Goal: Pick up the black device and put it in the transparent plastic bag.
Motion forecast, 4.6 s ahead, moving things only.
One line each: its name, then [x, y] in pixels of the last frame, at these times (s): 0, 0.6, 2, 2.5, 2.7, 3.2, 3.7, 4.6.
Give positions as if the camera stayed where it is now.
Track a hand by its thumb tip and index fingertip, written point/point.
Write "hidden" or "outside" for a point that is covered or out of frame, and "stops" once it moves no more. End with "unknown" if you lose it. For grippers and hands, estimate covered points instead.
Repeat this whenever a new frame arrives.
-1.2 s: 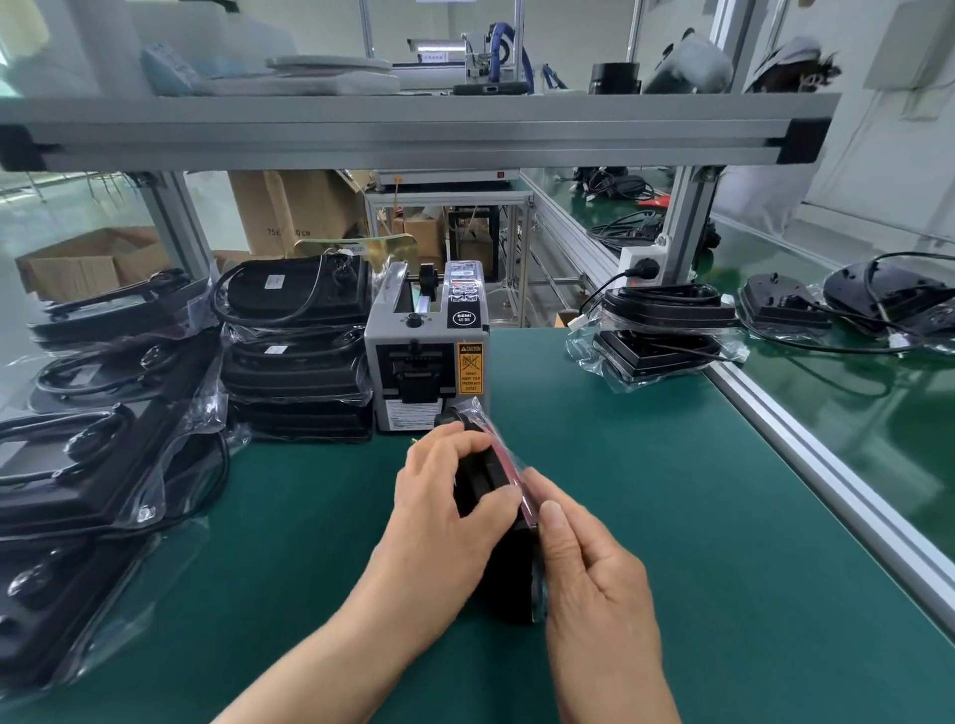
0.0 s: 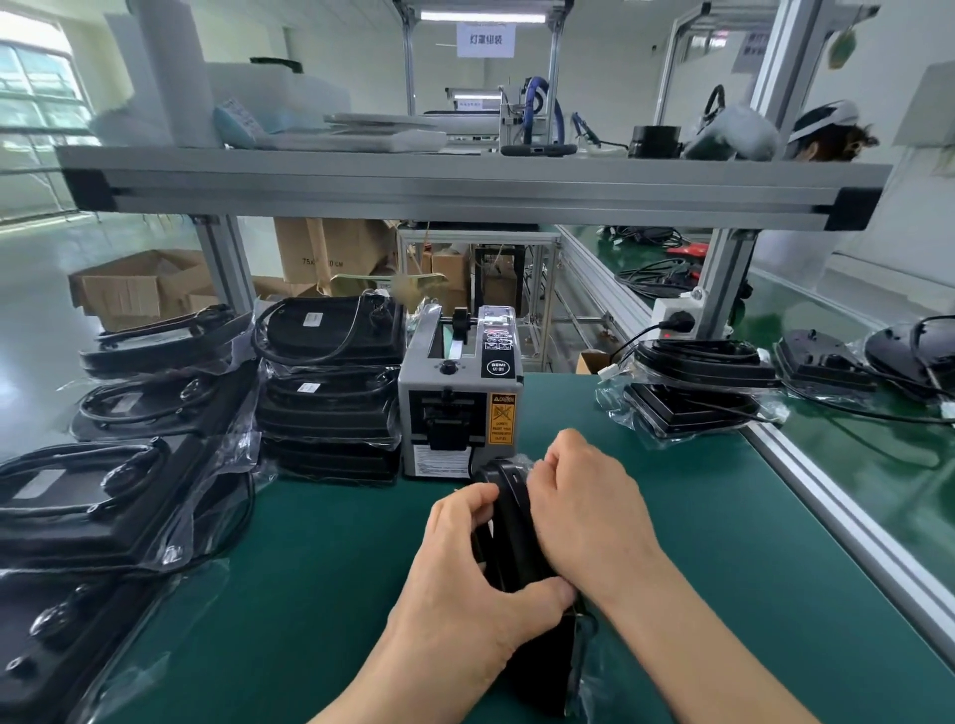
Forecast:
black device in clear plastic bag: [531, 585] [545, 570] [541, 582] [540, 583] [538, 583] [537, 601] [552, 693] [72, 386]
piece of clear tape: hidden [449, 413] [533, 461] [534, 460] [531, 459] hidden hidden hidden
left hand: [582, 606]/[515, 490] [449, 414]/[453, 420] [536, 469]/[515, 478] [537, 461]/[512, 447] [535, 450]/[518, 456] [519, 474]/[500, 464] [458, 671]/[467, 561] outside
right hand: [543, 451]/[550, 472] [558, 445]/[577, 478] [546, 448]/[557, 480] [548, 447]/[557, 479] [543, 445]/[548, 472] [463, 524]/[522, 485] [539, 645]/[463, 571] [124, 410]/[128, 388]

